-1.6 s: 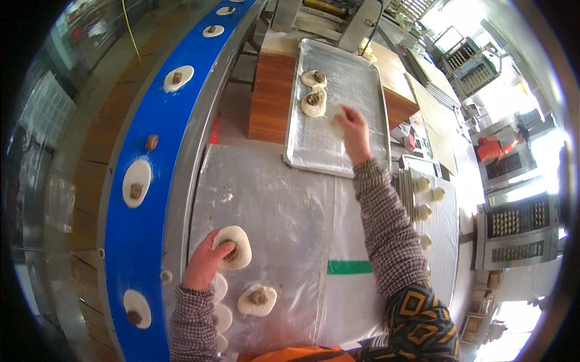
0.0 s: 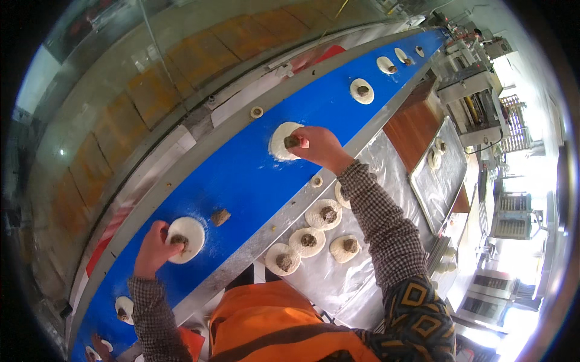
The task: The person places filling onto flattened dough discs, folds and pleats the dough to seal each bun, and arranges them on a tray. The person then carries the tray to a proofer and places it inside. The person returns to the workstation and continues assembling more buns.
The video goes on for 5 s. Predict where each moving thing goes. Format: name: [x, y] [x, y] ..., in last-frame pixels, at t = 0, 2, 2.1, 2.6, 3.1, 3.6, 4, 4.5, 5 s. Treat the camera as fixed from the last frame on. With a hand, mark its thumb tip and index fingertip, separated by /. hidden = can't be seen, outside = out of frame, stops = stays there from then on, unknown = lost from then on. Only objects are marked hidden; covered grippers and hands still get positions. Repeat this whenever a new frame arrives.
dough disc with filling (bun): [403, 56] [331, 109] [329, 110] [285, 140] [233, 187] [192, 234] [167, 266] [327, 230] [382, 232]
dough disc with filling: [420, 52] [420, 52] [420, 52] [420, 52] [338, 116] [298, 151] [300, 182] [416, 152] [363, 173]
dough disc with filling: [185, 240] [358, 174] stops
dough disc with filling: [287, 142] [388, 149] stops
left hand: [180, 246]/[170, 233] [348, 195]/[354, 180] [324, 196]/[328, 177] [252, 203]/[237, 180] [216, 203]/[198, 189] [176, 233]/[165, 225] [145, 262]/[146, 253] [277, 230]/[277, 218] [329, 241]/[323, 231]
right hand: [295, 154]/[294, 139] [333, 129]/[330, 110] [326, 133]/[321, 114] [281, 158]/[277, 129] [332, 118]/[326, 110] [283, 153]/[292, 139] [280, 182]/[283, 164] [411, 152]/[407, 145] [384, 179]/[382, 176]

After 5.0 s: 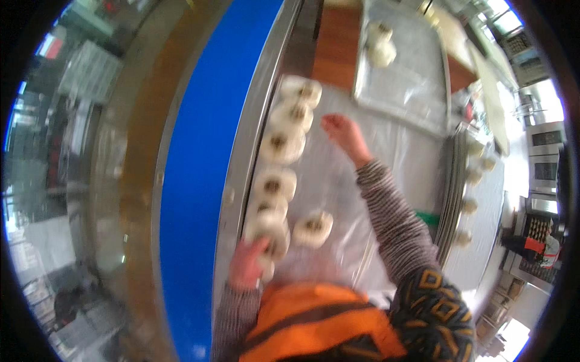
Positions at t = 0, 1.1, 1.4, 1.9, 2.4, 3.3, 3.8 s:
dough disc with filling (bun): [267, 237] [326, 270] [356, 264] [361, 256] [355, 258] [355, 259] [353, 254]
left hand: [269, 243]/[269, 230] [334, 270]/[336, 253] [361, 264]/[357, 249] [368, 254]/[366, 243] [361, 259]/[363, 249] [358, 257]/[358, 247] [351, 252]/[356, 242]
right hand: [318, 127]/[320, 122] [343, 261]/[344, 254] [370, 260]/[370, 252] [377, 256]/[378, 250] [368, 262]/[370, 257] [367, 261]/[368, 255] [365, 260]/[366, 254]

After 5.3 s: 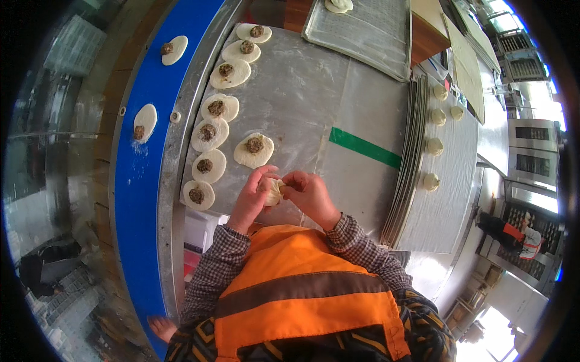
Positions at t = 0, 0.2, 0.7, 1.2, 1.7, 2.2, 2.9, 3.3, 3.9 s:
dough disc with filling (bun): [273, 191] [265, 191] [249, 192] [242, 190] [238, 177] [241, 170] [366, 184] [458, 141] [453, 127]
dough disc with filling: [254, 149] [254, 149] [254, 149] [254, 149] [254, 149] [254, 149] [254, 149] [230, 152] [236, 155]
left hand: [262, 173]/[277, 178] [258, 169]/[270, 179] [246, 166]/[259, 175] [238, 167]/[253, 177] [231, 158]/[248, 169] [231, 148]/[251, 161] [313, 146]/[321, 143] [232, 143]/[224, 134] [242, 154]/[235, 146]
right hand: [284, 190]/[282, 182] [277, 189]/[276, 182] [264, 191]/[261, 182] [252, 195]/[249, 186] [258, 148]/[257, 143] [257, 157]/[254, 150] [357, 197]/[371, 170] [449, 143]/[456, 136] [448, 115]/[458, 108]

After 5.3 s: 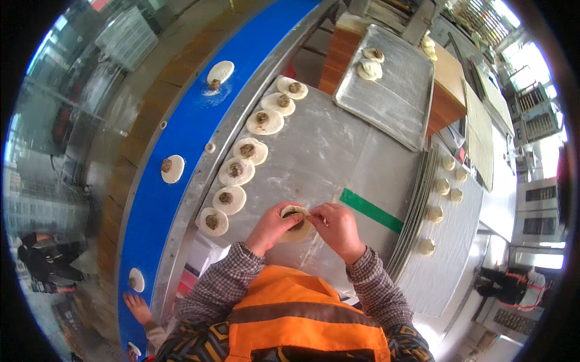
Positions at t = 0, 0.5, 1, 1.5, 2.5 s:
dough disc with filling: [295, 223] [264, 226] [270, 224] [277, 224] [275, 216]
left hand: [302, 216]/[303, 208] [273, 224]/[280, 215] [276, 222]/[281, 213] [284, 221]/[290, 213] [279, 220]/[284, 211]
right hand: [312, 217]/[313, 212] [275, 217]/[277, 210] [281, 220]/[284, 215] [290, 224]/[293, 218] [287, 221]/[288, 217]

